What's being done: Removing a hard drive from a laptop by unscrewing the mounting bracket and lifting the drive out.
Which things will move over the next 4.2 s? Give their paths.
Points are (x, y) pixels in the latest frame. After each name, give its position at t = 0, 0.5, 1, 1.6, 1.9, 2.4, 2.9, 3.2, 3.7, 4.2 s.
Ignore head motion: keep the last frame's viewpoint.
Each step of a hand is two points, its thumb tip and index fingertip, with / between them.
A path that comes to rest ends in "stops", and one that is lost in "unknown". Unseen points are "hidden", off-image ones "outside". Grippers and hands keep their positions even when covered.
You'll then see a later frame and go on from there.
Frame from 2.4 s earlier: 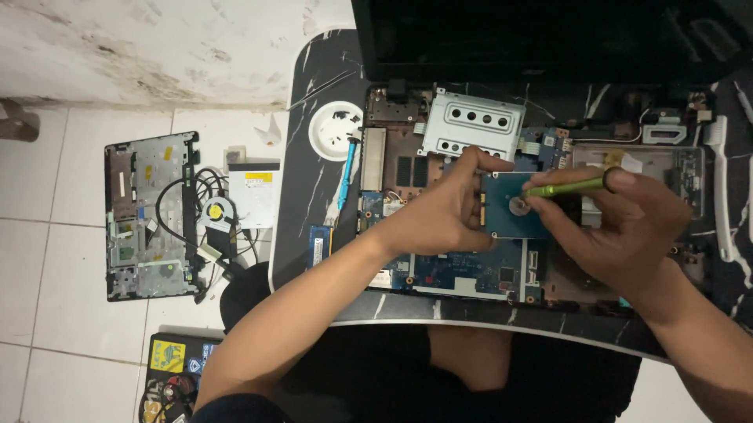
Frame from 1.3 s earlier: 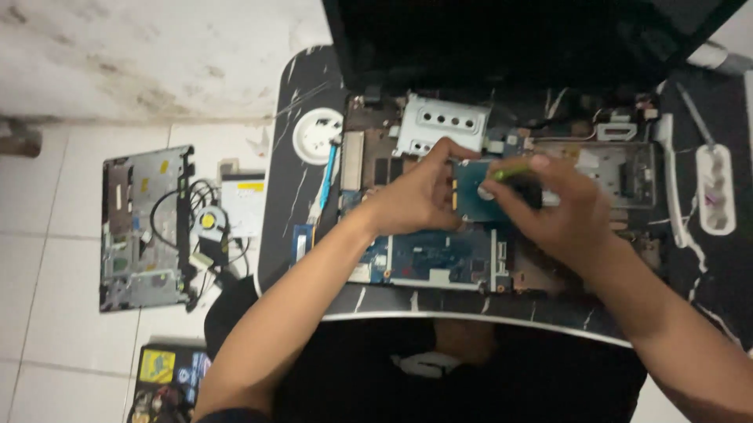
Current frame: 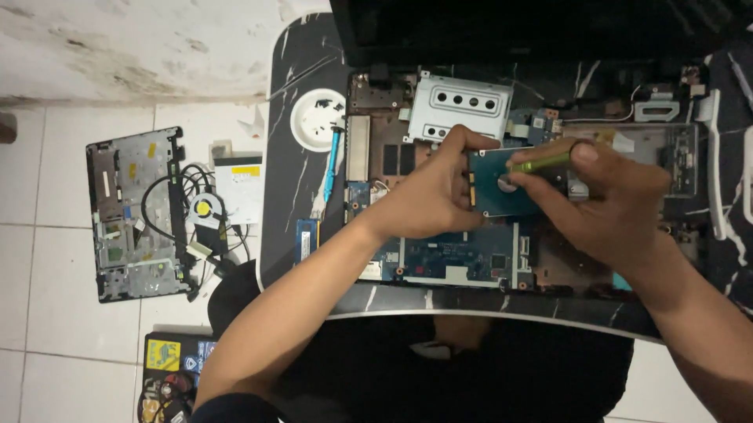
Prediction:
right hand: (512, 182)/(530, 167) (517, 192)/(572, 158) (518, 196)/(557, 161) (517, 181)/(546, 144) (517, 184)/(558, 146) (516, 174)/(558, 132) (513, 180)/(571, 156) (528, 179)/(552, 136) (531, 171)/(561, 126) (527, 181)/(543, 140)

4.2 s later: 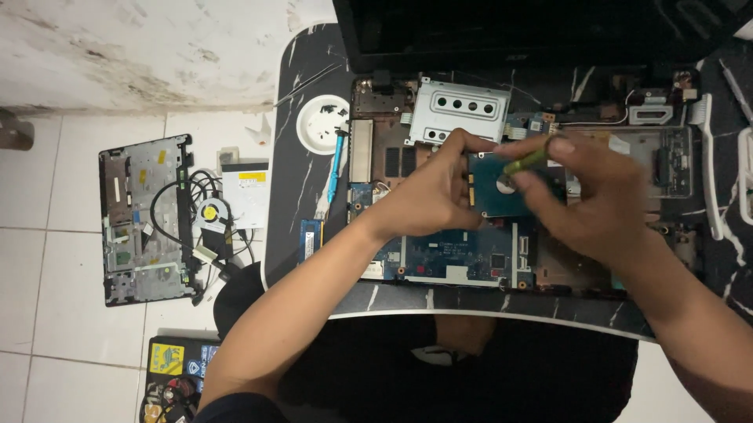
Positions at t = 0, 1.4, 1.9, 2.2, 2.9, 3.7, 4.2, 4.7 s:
green precision screwdriver: (531, 160) (541, 142) (556, 137) (668, 123) (697, 201) (684, 201) (678, 198) (672, 199)
right hand: (521, 179)/(534, 138) (516, 170)/(566, 124) (540, 158)/(595, 111) (634, 147)/(643, 131) (628, 246)/(655, 207) (620, 250)/(646, 202) (616, 250)/(644, 196) (611, 252)/(638, 198)

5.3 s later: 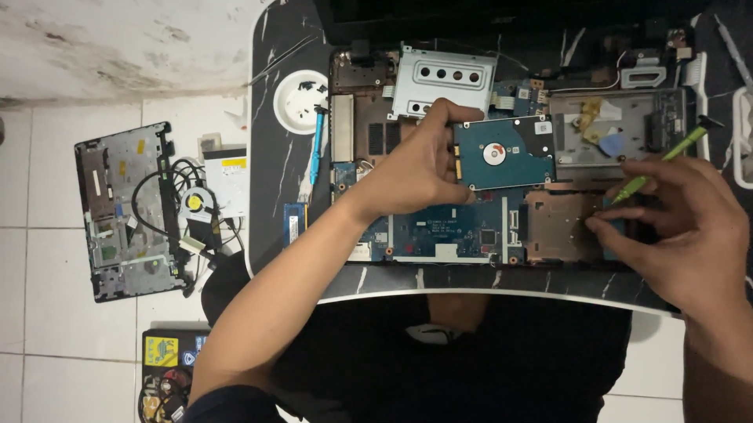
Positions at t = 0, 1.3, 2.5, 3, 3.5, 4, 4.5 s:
green precision screwdriver: (660, 163) (677, 149) (679, 111) (672, 112) (659, 112) stops
2.5-inch hard drive: (504, 153) (505, 155) (504, 155) (504, 155) (511, 151) (512, 144) (516, 131)
teal hard drive circuit board: (498, 157) (497, 159) (497, 160) (497, 160) (503, 156) (503, 149) (509, 137)
left hand: (478, 196)/(483, 125) (477, 198)/(480, 129) (476, 198)/(481, 127) (476, 198)/(481, 128) (480, 198)/(483, 120) (482, 192)/(484, 111) (493, 185)/(482, 107)
right hand: (600, 228)/(625, 167) (657, 190)/(691, 145) (665, 154)/(690, 123) (658, 157)/(687, 126) (623, 125)/(636, 89) (529, 204)/(537, 92) (488, 181)/(556, 49)

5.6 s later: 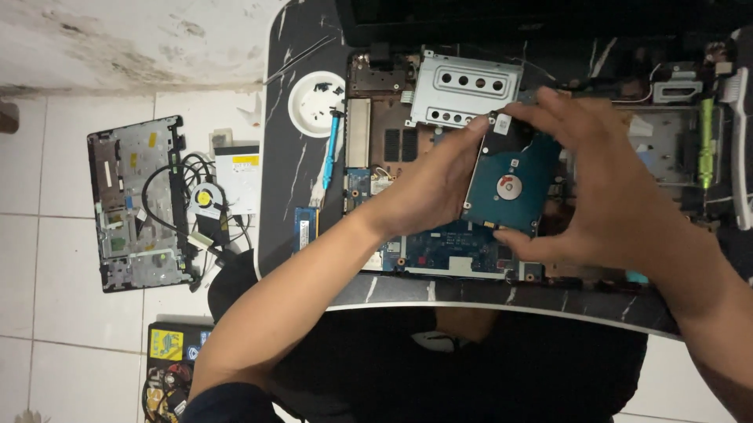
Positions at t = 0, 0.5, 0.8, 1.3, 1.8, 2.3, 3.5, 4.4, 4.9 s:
2.5-inch hard drive: (513, 175) (505, 155) (504, 153) (507, 151) (507, 153) (511, 159) (501, 159) (506, 156) (470, 121)
teal hard drive circuit board: (513, 183) (507, 164) (508, 162) (509, 159) (510, 163) (514, 169) (537, 149) (646, 76) (589, 127)
left hand: (480, 123)/(520, 114) (477, 115)/(517, 108) (472, 116)/(497, 98) (470, 117)/(499, 91) (468, 120)/(502, 99) (474, 125)/(518, 112) (466, 119)/(517, 106) (465, 118)/(518, 100) (413, 87)/(479, 68)
right hand: (505, 240)/(541, 99) (505, 219)/(525, 130) (513, 218)/(532, 133) (516, 221)/(547, 141) (517, 233)/(547, 116) (517, 229)/(545, 104) (547, 203)/(560, 153) (732, 102)/(678, 125) (641, 78)/(638, 123)

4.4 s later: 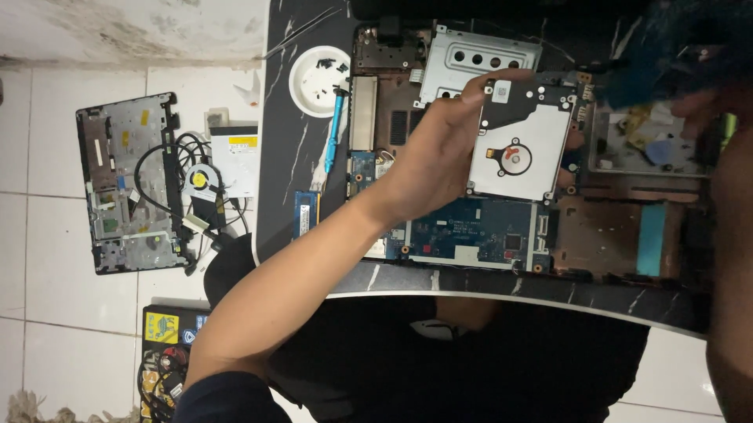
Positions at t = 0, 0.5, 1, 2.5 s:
2.5-inch hard drive: (521, 141) (485, 102) (477, 98) (470, 97)
teal hard drive circuit board: (665, 61) (604, 113) (576, 138) (552, 177)
left hand: (480, 98)/(536, 80) (427, 62)/(498, 43) (420, 60)/(492, 38) (415, 55)/(482, 39)
right hand: outside/(694, 114) (664, 61)/(657, 110) (610, 87)/(625, 148) (568, 130)/(574, 129)

